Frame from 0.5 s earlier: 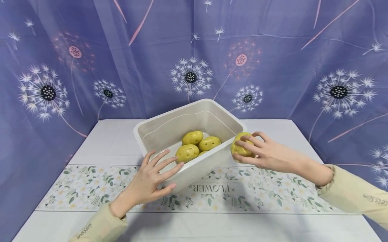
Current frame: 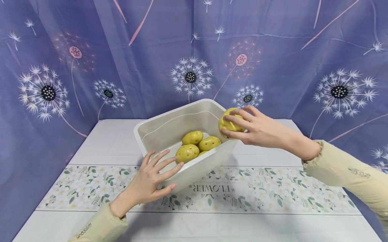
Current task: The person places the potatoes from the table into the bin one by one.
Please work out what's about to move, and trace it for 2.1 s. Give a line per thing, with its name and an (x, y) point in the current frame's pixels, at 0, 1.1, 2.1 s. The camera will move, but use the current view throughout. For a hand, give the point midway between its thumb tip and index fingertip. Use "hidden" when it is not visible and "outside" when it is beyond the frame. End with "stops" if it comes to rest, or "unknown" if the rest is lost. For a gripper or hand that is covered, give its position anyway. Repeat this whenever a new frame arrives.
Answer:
yellow potato: (231, 122) (204, 106) (204, 131)
right hand: (233, 134) (205, 109) unknown

